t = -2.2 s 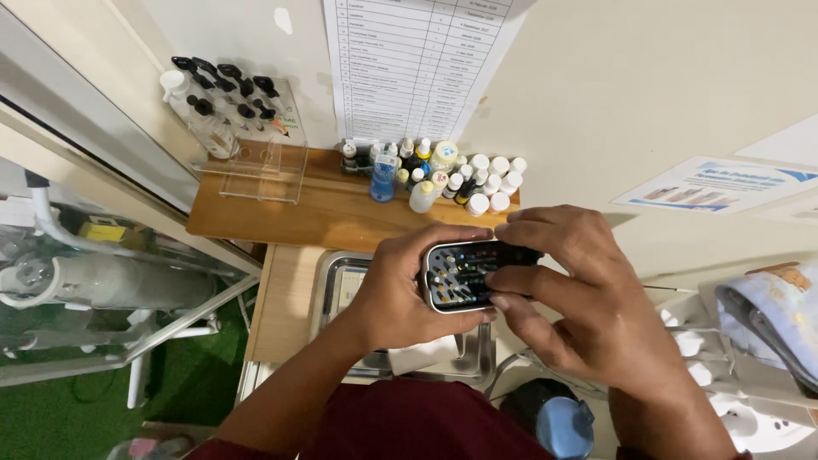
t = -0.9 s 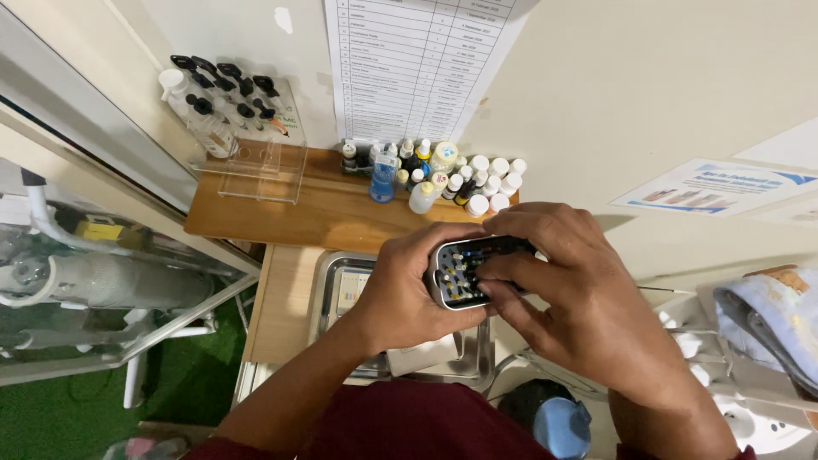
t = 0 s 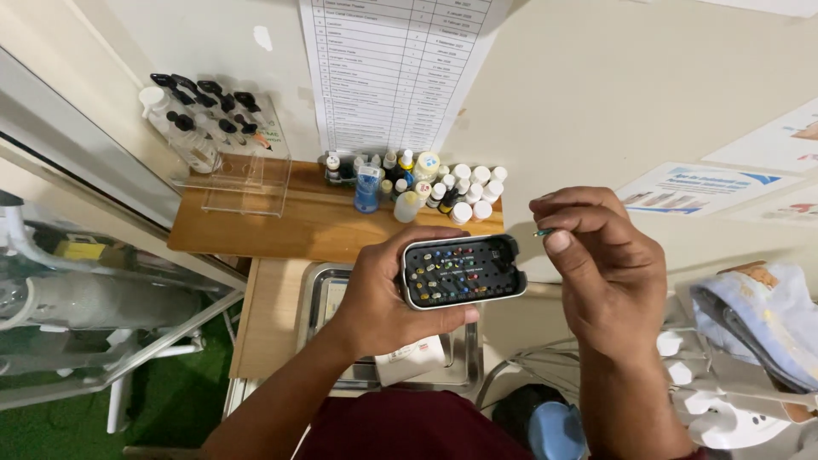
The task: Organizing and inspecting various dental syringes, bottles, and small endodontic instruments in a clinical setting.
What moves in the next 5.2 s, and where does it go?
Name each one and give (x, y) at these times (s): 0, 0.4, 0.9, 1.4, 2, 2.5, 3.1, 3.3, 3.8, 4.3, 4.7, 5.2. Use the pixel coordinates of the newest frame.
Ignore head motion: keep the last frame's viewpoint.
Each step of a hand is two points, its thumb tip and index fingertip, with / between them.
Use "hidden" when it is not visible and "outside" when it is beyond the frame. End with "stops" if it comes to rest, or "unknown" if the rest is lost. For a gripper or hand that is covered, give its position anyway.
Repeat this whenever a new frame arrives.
metal endo file stand with black insert: (463, 271) (468, 280) (464, 282) (462, 278) (458, 279) (448, 274) (443, 276) (410, 262) (360, 263) (365, 268) (365, 269) (391, 284)
small green-handled endodontic file: (542, 234) (502, 232) (490, 231) hidden hidden hidden hidden hidden hidden hidden hidden hidden
left hand: (472, 317)/(463, 240) (474, 328)/(465, 231) (472, 329)/(464, 233) (473, 324)/(461, 227) (470, 328)/(461, 233) (467, 323)/(457, 232) (459, 327)/(449, 235) (423, 311)/(405, 232) (380, 306)/(355, 236) (378, 308)/(353, 242) (376, 306)/(349, 247) (404, 321)/(385, 258)
right hand: (550, 233)/(546, 234) (511, 236)/(511, 224) (499, 236)/(502, 226) (490, 285)/(489, 271) (481, 300)/(478, 280) (481, 298)/(460, 277) (480, 308)/(457, 291) (514, 298)/(512, 293) (437, 379)/(413, 335) (450, 348)/(443, 297) (445, 285)/(450, 240) (455, 303)/(461, 235)

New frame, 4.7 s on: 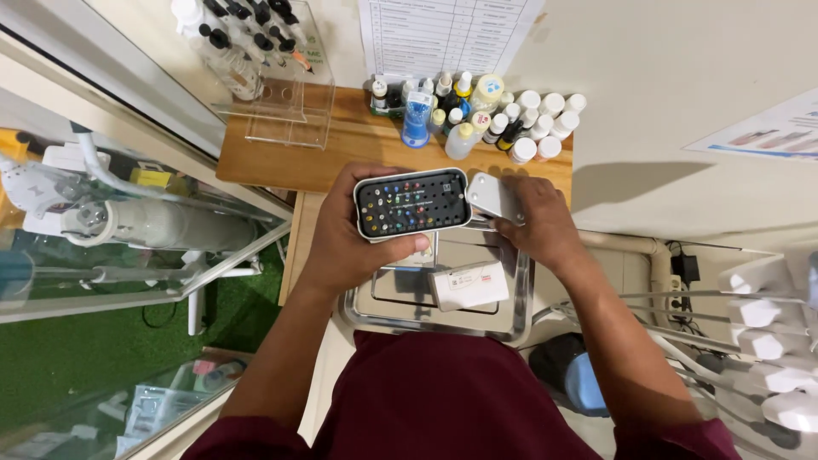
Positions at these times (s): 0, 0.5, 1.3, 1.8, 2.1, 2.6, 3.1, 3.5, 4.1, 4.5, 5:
metal endo file stand with black insert: (412, 204) (439, 222) (482, 230) (483, 232) (484, 234) hidden hidden hidden hidden hidden hidden
silver metal lid with four bumps: (496, 198) (498, 203) (462, 224) (469, 229) (475, 230) (480, 233) (528, 228) (590, 210) (647, 228) (598, 239) (607, 230)
white cardboard endo stand sleeve: (470, 285) (470, 285) (470, 285) (470, 285) (470, 285) (470, 285) (470, 285) (476, 283) (437, 233) (450, 237) (474, 224)
left hand: (422, 244)/(395, 178) (450, 263)/(434, 193) (476, 270)/(468, 197) (476, 268)/(468, 200) (475, 271)/(470, 199) (477, 289)/(467, 187) (483, 280)/(476, 190) (467, 324)/(471, 243) (417, 261)/(431, 202) (439, 266)/(447, 200) (461, 263)/(447, 179)
right hand: (495, 228)/(506, 179) (510, 248)/(526, 169) (497, 274)/(482, 191) (495, 278)/(484, 193) (493, 277)/(483, 198) (480, 280)/(499, 208) (520, 279)/(536, 212) (573, 257)/(607, 213) (618, 279)/(663, 225) (574, 279)/(616, 226) (576, 270)/(620, 218)

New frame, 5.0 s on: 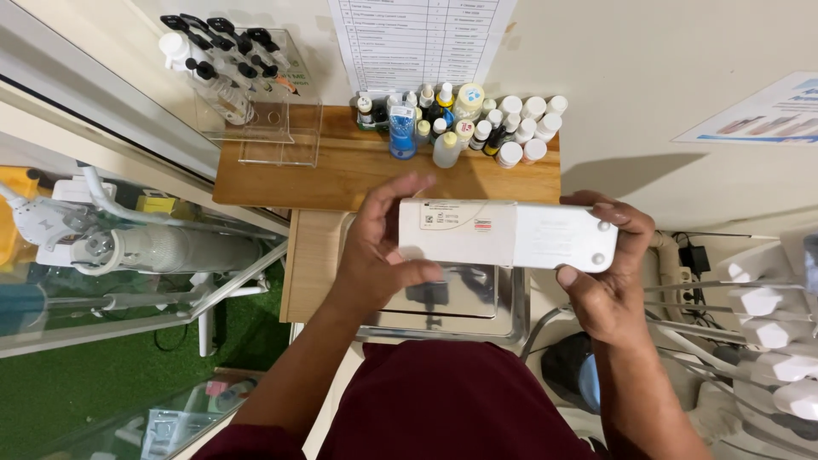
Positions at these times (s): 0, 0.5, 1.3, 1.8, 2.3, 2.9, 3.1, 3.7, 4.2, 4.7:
white cardboard endo stand sleeve: (458, 233) (469, 236) (486, 255) (484, 261) stops
left hand: (445, 272)/(427, 191) (452, 243)/(449, 198) (475, 281)/(465, 221) (481, 297)/(473, 225) stops
right hand: (562, 273)/(601, 219) (547, 263)/(584, 193) (520, 282)/(542, 208) (486, 286)/(529, 239) stops

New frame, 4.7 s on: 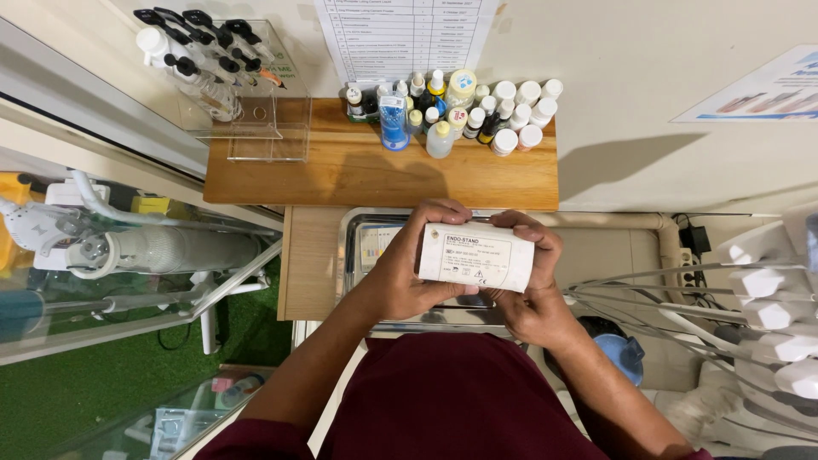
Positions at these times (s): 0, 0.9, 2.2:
white cardboard endo stand sleeve: (476, 257) (476, 249) (202, 175)
left hand: (474, 293)/(460, 222) (476, 290)/(448, 214) (202, 195)/(198, 190)
right hand: (479, 281)/(519, 232) (487, 280)/(515, 216) (281, 177)/(272, 157)

